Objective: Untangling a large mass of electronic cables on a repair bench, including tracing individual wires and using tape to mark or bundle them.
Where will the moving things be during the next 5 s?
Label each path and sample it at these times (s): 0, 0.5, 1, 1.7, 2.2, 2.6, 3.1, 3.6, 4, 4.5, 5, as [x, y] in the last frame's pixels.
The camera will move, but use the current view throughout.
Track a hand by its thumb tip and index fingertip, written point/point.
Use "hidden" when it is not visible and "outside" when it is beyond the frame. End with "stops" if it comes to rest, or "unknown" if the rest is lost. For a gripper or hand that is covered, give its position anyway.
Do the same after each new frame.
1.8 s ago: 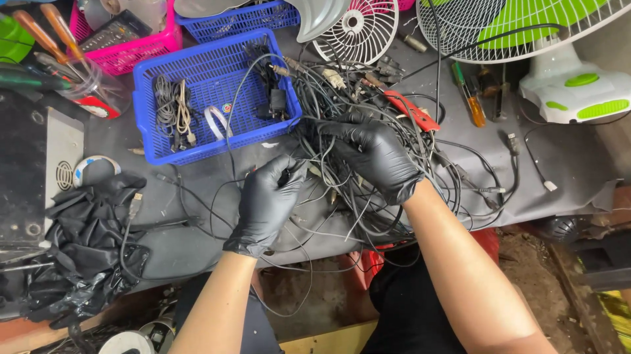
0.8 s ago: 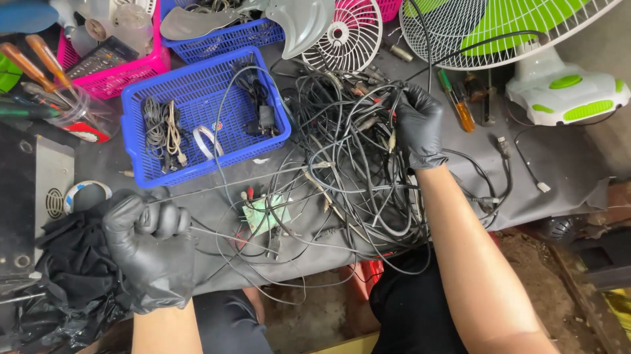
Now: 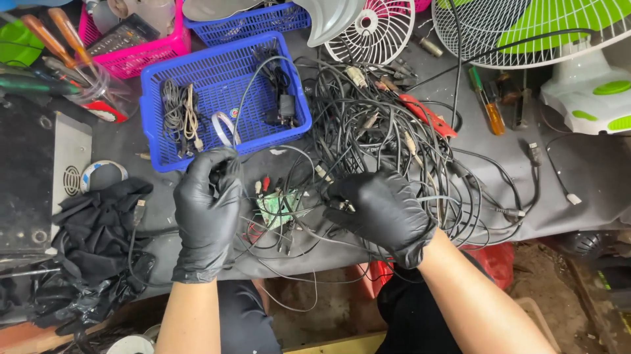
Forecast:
tangled mass of black and grey cables: [385, 152] [385, 152] [385, 152] [385, 152] [384, 149] [383, 154] [382, 147] [383, 158] [375, 181] [374, 186] [400, 181]
grey power adapter with thin cable: [235, 162] [268, 163] [325, 163] [341, 168] [298, 153] [293, 177] [333, 184] [299, 184] [289, 190] hidden hidden
left hand: [229, 177]/[233, 158] [198, 167]/[198, 172] [306, 177]/[304, 154] [336, 175]/[339, 163] [295, 164]/[297, 154] [296, 189]/[297, 157] [336, 193]/[337, 188] [300, 196]/[301, 198] [294, 200]/[293, 199] [351, 213]/[330, 144] [354, 187]/[342, 137]
right hand: [328, 208]/[328, 203] [346, 182]/[342, 178] [353, 174]/[352, 170] [345, 173]/[341, 164] [372, 165]/[367, 165] [373, 156]/[368, 147] [350, 180]/[345, 167] [343, 166]/[342, 154] [332, 162]/[325, 147] [356, 122]/[346, 119] [368, 126]/[369, 113]

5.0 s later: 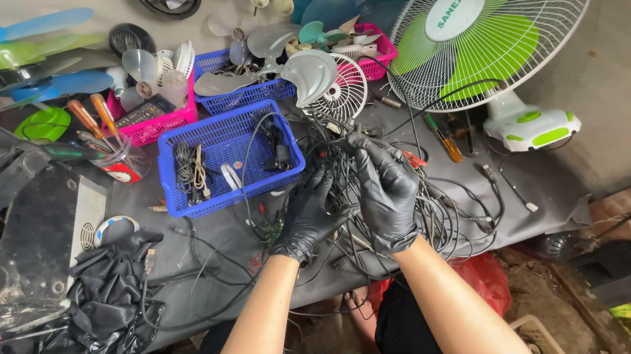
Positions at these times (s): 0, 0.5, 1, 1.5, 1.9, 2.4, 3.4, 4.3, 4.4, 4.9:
tangled mass of black and grey cables: [385, 187] [382, 198] [386, 205] [377, 193] [375, 192] [382, 192] [372, 183] stops
grey power adapter with thin cable: hidden hidden hidden [262, 207] [263, 219] [266, 228] hidden [325, 174] stops
left hand: [349, 213]/[334, 172] [329, 183]/[316, 162] [306, 202]/[303, 203] [301, 187]/[303, 207] [308, 197]/[304, 222] [310, 206]/[307, 227] [321, 198]/[328, 161] [331, 172]/[330, 159] [325, 171]/[325, 162] [326, 169]/[326, 162]
right hand: [355, 149]/[354, 140] [286, 214]/[280, 206] [331, 181]/[318, 172] [336, 166]/[324, 153] [350, 151]/[342, 142] [332, 161]/[331, 160] [345, 159]/[340, 162] [338, 174]/[338, 172] [341, 174]/[339, 174] [340, 185]/[344, 186]

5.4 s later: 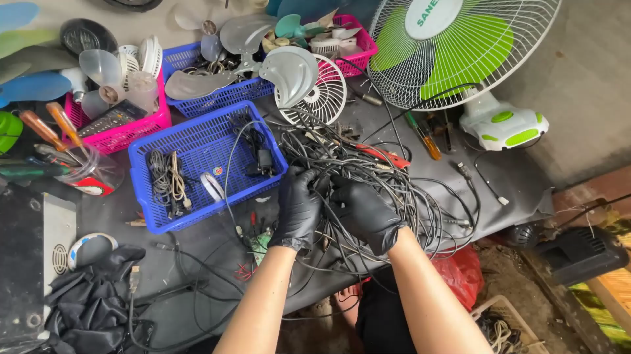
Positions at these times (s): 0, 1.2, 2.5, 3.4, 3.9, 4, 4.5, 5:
grey power adapter with thin cable: [323, 187] [327, 195] [320, 184] [306, 184] [297, 199] [295, 196] [123, 229] [76, 237]
left hand: [327, 177]/[320, 175] [321, 167]/[319, 155] [326, 186]/[321, 176] [314, 180]/[312, 174] [286, 186]/[303, 182] [279, 189]/[301, 181] [135, 215]/[142, 224] [90, 235]/[96, 263]
right hand: [324, 208]/[327, 205] [325, 226]/[329, 224] [333, 196]/[333, 200] [346, 205]/[344, 215] [321, 213]/[317, 215] [311, 217]/[307, 218] [253, 206]/[253, 204] [237, 212]/[229, 213]

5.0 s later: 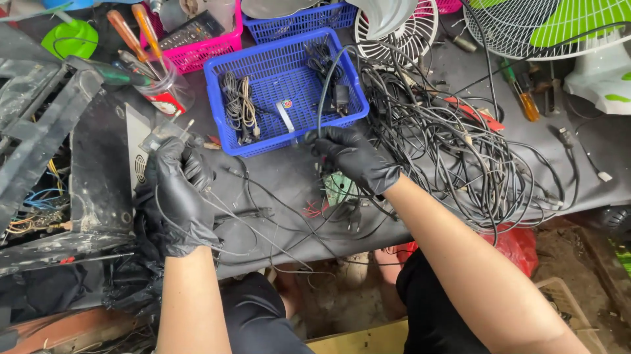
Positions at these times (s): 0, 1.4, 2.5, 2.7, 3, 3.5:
grey power adapter with thin cable: [173, 138] [280, 172] [328, 129] [270, 74] [143, 67] [370, 79]
small green circuit board with wires: [340, 187] [382, 148] hidden hidden [348, 187] [348, 187]
left hand: [184, 138]/[190, 167] [292, 179]/[287, 180] [326, 128]/[325, 109] [269, 67]/[275, 106] [162, 72]/[157, 85] [348, 83]/[371, 71]
right hand: [315, 142]/[306, 143] [493, 82]/[490, 70] [345, 164]/[333, 160] [308, 199]/[299, 192] [377, 117]/[368, 116] [416, 73]/[412, 69]

